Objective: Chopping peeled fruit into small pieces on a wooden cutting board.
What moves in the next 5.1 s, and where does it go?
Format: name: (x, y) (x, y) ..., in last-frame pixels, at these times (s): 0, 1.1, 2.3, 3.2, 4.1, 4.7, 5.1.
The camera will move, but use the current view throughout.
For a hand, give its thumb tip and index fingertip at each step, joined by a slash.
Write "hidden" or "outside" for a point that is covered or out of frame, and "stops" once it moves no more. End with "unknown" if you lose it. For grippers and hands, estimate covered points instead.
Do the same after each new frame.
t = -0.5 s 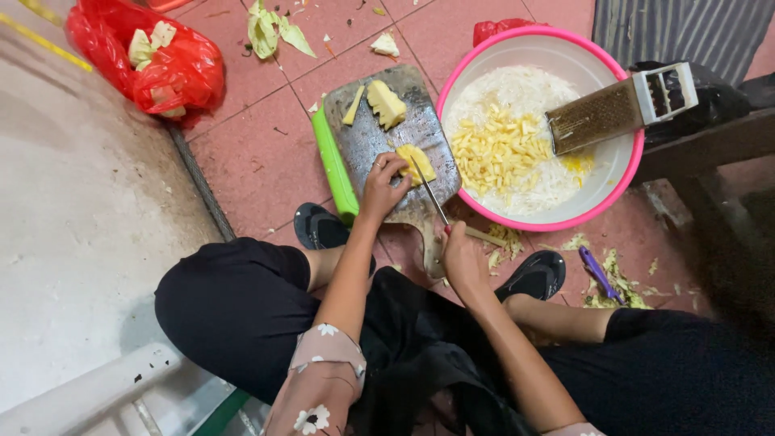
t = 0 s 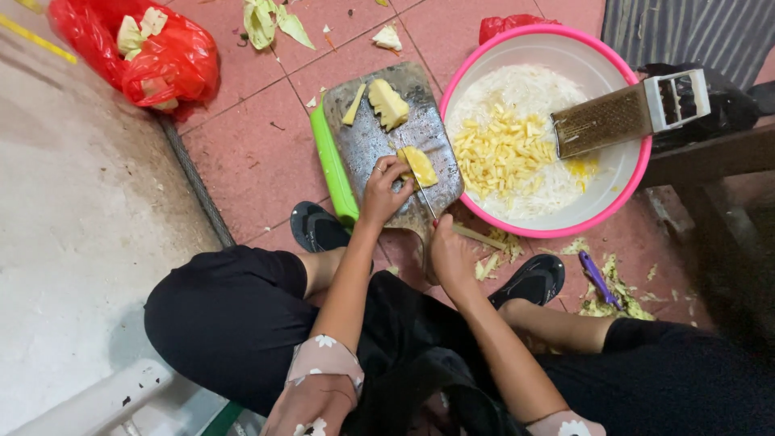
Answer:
red-handled kitchen knife: (424, 199) (491, 222) (446, 203) (451, 206) (456, 193) (438, 203) (467, 190)
left hand: (412, 180)/(410, 171) (408, 173)/(430, 154) (429, 184)/(425, 165) (434, 181)/(433, 174) (428, 182)/(428, 177) (426, 181)/(428, 174) (421, 190)/(424, 174)
right hand: (432, 230)/(442, 234) (491, 260)/(500, 267) (449, 241)/(458, 244) (456, 244)/(466, 249) (460, 231)/(471, 237) (445, 233)/(454, 236) (471, 217)/(481, 225)

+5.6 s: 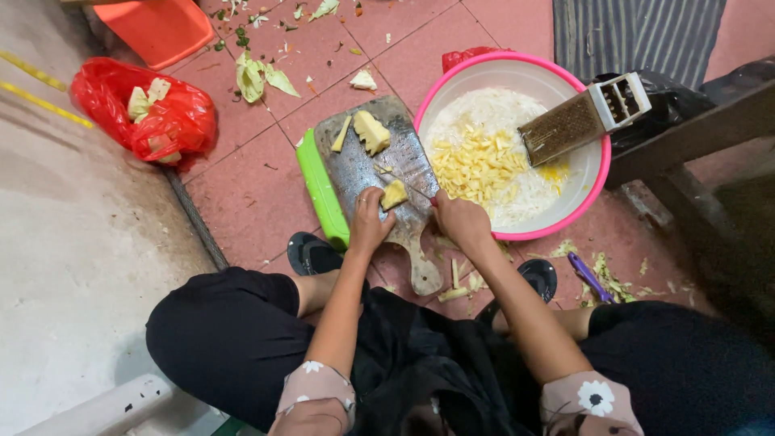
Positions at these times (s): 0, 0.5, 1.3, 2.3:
red-handled kitchen knife: (419, 191) (424, 214) (450, 209) (418, 213)
left hand: (391, 212)/(384, 194) (402, 202)/(399, 189) stops
right hand: (433, 208)/(446, 206) (434, 245)/(446, 250) (454, 241)/(463, 245) (431, 247)/(442, 249)

